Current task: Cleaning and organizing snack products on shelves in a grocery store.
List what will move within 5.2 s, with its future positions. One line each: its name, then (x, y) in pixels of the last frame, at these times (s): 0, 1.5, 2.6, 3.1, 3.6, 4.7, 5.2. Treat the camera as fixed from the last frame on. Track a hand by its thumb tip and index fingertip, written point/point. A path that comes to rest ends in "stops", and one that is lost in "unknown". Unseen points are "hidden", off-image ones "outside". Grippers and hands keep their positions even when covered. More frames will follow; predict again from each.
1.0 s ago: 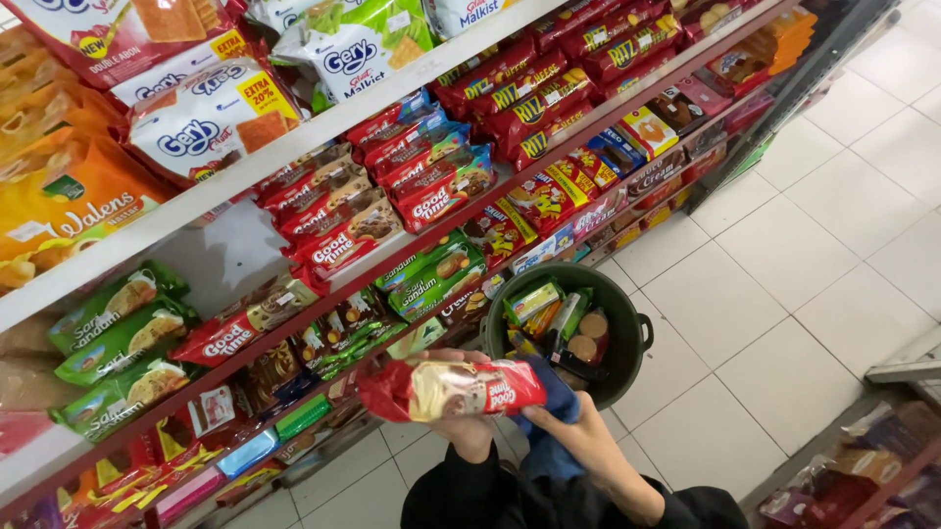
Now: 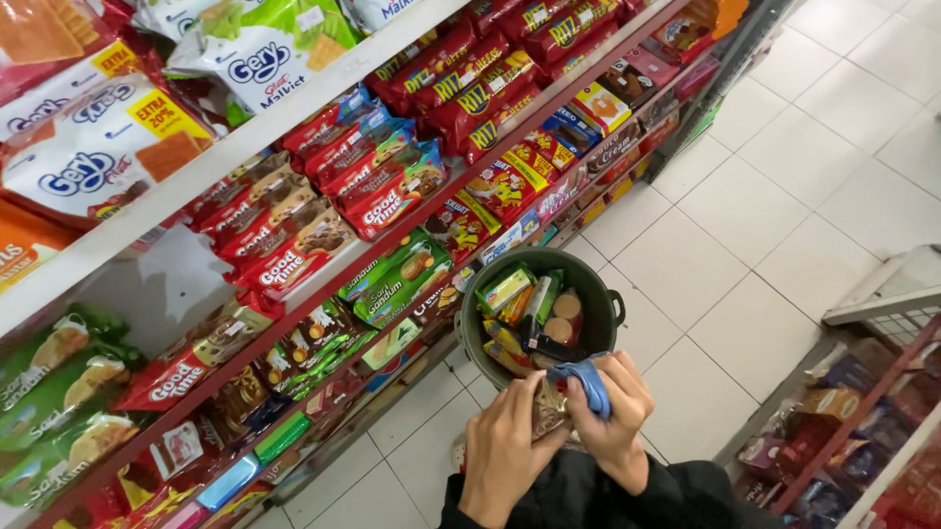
red Good Time cookie pack: (548, 406) (493, 456) (463, 488) (472, 476) (453, 439) (469, 432) (443, 454)
blue cleaning cloth: (585, 382) (618, 361) (613, 354) stops
black handheld barcode scanner: (554, 348) (554, 348) (542, 346) (533, 344) (594, 335) (545, 462) (548, 368)
left hand: (571, 425)/(540, 372) (473, 418)/(464, 419) (418, 475)/(449, 446) (425, 467)/(452, 444) (408, 422)/(448, 392) (441, 414)/(481, 414) (417, 444)/(444, 436)
right hand: (568, 375)/(575, 369) (635, 375)/(643, 374) (557, 372)/(560, 345) (536, 371)/(550, 350) (620, 374)/(595, 361) (590, 490)/(554, 421) (566, 393)/(565, 356)

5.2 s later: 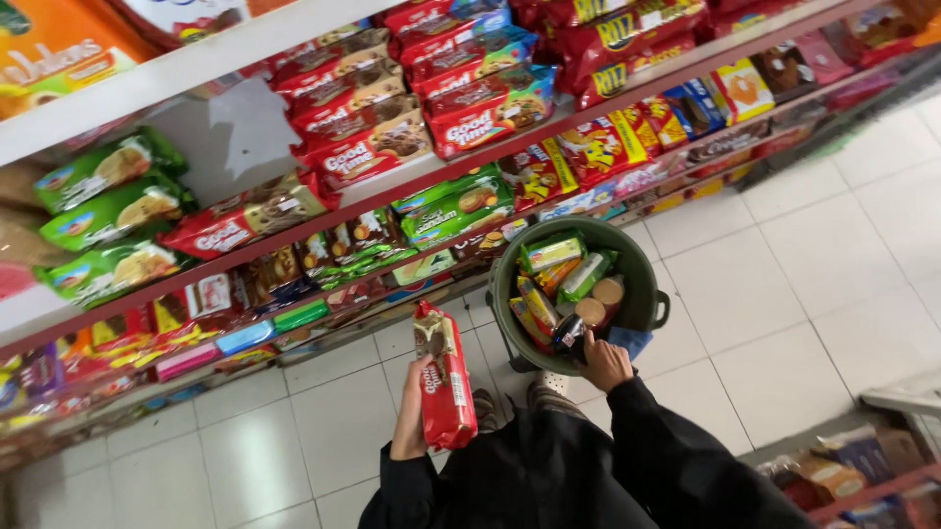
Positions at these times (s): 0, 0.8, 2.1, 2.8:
red Good Time cookie pack: (443, 376) (395, 379) (265, 235) (241, 221)
left hand: (422, 358)/(449, 360) (423, 394)/(372, 378) (210, 260)/(168, 230) (209, 243)/(177, 221)
right hand: (574, 363)/(588, 329) (550, 326)/(562, 294) (320, 235)/(303, 187) (286, 222)/(257, 177)

